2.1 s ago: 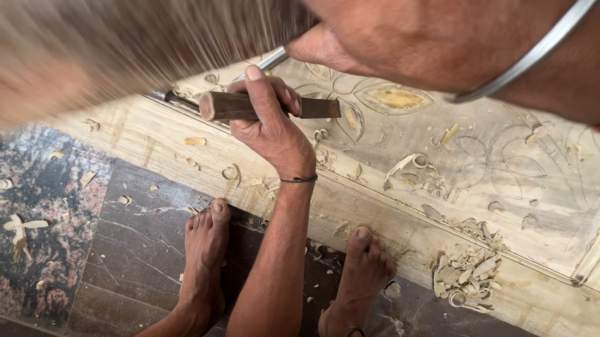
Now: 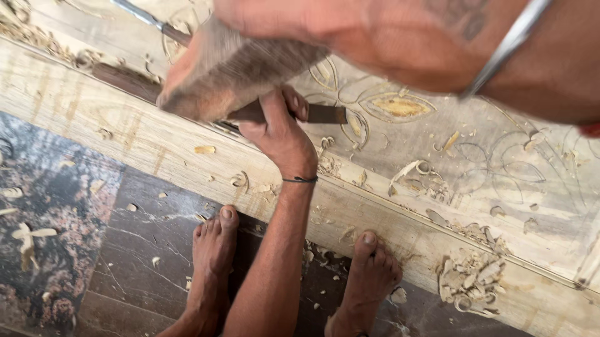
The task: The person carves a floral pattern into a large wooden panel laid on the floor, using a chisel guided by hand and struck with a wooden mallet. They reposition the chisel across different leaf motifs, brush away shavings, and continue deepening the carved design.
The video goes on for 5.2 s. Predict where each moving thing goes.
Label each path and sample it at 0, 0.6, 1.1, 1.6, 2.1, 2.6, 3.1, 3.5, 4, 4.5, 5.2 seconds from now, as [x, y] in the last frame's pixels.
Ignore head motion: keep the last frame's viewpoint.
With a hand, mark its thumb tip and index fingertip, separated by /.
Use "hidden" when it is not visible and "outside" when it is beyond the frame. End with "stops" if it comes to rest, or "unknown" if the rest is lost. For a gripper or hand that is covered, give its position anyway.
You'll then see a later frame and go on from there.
flat chisel with dark wooden handle: [279, 112] [272, 114] [268, 118] [267, 119] [270, 121] [274, 126] [278, 138] [285, 145] [290, 146] [295, 149] [306, 151]
wooden block mallet: [277, 56] [267, 49] [248, 65] [194, 20] [257, 58] [267, 78] [235, 88] [192, 71] [298, 78] [313, 77] [322, 97]
left hand: [268, 82]/[281, 105] [258, 84]/[278, 107] [252, 84]/[269, 103] [249, 91]/[267, 110] [257, 91]/[274, 117] [261, 105]/[273, 119] [257, 108]/[275, 129] [269, 118]/[285, 138] [281, 124]/[288, 143] [283, 126]/[291, 137] [280, 132]/[286, 140]
right hand: [319, 58]/[302, 33] [335, 69]/[309, 51] [300, 62]/[257, 42] [318, 56]/[264, 36] [328, 69]/[273, 53] [327, 74]/[262, 64] [298, 67]/[206, 63] [285, 57]/[171, 61] [329, 42]/[247, 44] [341, 46]/[242, 57] [344, 74]/[241, 74]

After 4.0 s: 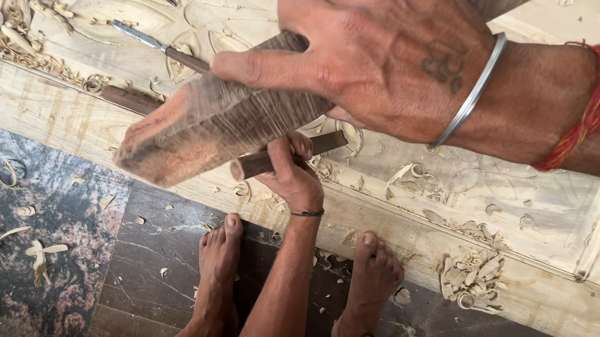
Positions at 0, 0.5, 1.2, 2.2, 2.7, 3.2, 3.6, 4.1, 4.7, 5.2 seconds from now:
flat chisel with dark wooden handle: [289, 154] [293, 156] [303, 158] [298, 180] [305, 171] [305, 179] [287, 189] [292, 164] [297, 127] [289, 75]
wooden block mallet: [291, 94] [303, 93] [313, 109] [316, 119] [326, 116] [321, 125] [273, 164] [351, 119] [419, 51] [500, 121]
left hand: [280, 134]/[287, 151] [282, 136]/[289, 145] [279, 141]/[284, 148] [298, 156]/[308, 169] [292, 153]/[306, 160] [298, 158]/[310, 168] [296, 166]/[306, 174] [293, 176]/[303, 173] [274, 94]/[294, 116] [287, 36]/[294, 62]
right hand: [315, 63]/[246, 68] [325, 66]/[243, 81] [330, 88]/[242, 94] [320, 92]/[240, 113] [338, 104]/[263, 115] [321, 104]/[244, 123] [281, 132]/[187, 148] [318, 106]/[221, 159] [413, 91]/[404, 22] [473, 136]/[489, 91]

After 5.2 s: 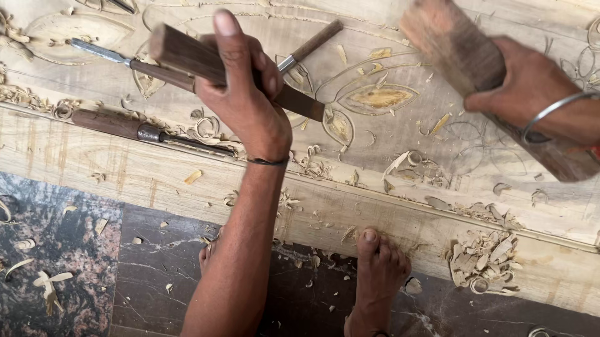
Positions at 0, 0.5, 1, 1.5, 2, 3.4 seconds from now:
flat chisel with dark wooden handle: [240, 77] [369, 141] [306, 75] [277, 44] [206, 13] [298, 54]
wooden block mallet: [497, 89] [491, 104] [487, 108] [490, 108] [483, 98] [491, 98]
long steel gouge with slim wooden handle: [286, 64] [286, 64] [286, 64] [286, 64] [203, 17] [200, 44]
left hand: [224, 34]/[245, 60] [379, 108]/[363, 147] [263, 29]/[249, 30] [272, 248]/[275, 233] [277, 247]/[270, 232] outside/[310, 27]
right hand: [468, 109]/[482, 56] [470, 124]/[488, 79] [467, 128]/[485, 83] [464, 125]/[482, 84] [460, 118]/[473, 76] [389, 233]/[390, 237]

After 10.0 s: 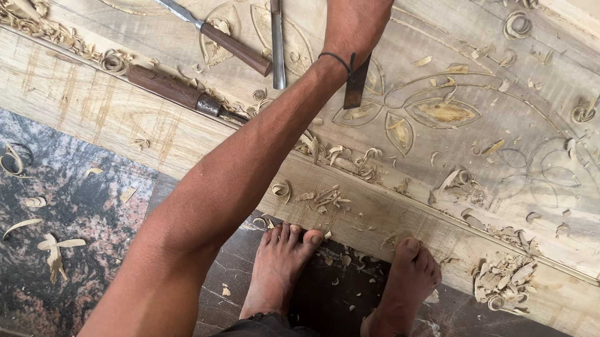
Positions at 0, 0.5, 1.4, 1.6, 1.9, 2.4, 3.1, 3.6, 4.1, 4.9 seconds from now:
flat chisel with dark wooden handle: hidden [357, 58] [360, 10] [352, 10] [346, 16] [339, 20] [329, 18] [305, 63] [342, 42] [353, 26]
right hand: [408, 242]/[413, 241] [413, 240]/[412, 242] outside outside [401, 231]/[410, 232] [405, 239]/[407, 241] [399, 230]/[407, 232] outside [414, 189]/[422, 203] [401, 243]/[409, 243]

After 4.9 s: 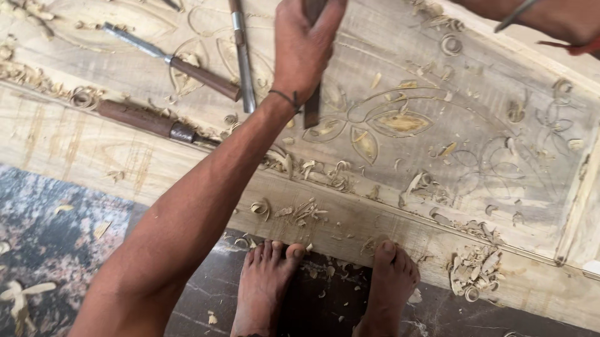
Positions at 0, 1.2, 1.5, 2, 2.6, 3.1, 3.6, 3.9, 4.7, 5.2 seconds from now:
flat chisel with dark wooden handle: [312, 56] [304, 65] [302, 64] [351, 115] [365, 202] [354, 203] [336, 207] [327, 209] [324, 206] [346, 207]
wooden block mallet: hidden hidden hidden [461, 176] [432, 200] [448, 201] [432, 315] [410, 311] [413, 300] [434, 318]
left hand: [334, 4]/[326, 38] [326, 1]/[313, 44] [325, 0]/[312, 35] [370, 122]/[370, 106] [392, 239]/[400, 230] [385, 243]/[389, 231] [359, 253]/[359, 232] [354, 258]/[341, 240] [346, 253]/[339, 239] [370, 254]/[373, 238]
right hand: [382, 249]/[389, 248] [387, 247]/[391, 242] [390, 248]/[392, 245] [436, 159]/[442, 153] [424, 188]/[418, 182] [432, 213]/[444, 185] [452, 308]/[440, 273] [421, 312]/[412, 270] [407, 317]/[398, 264] [436, 317]/[422, 272]

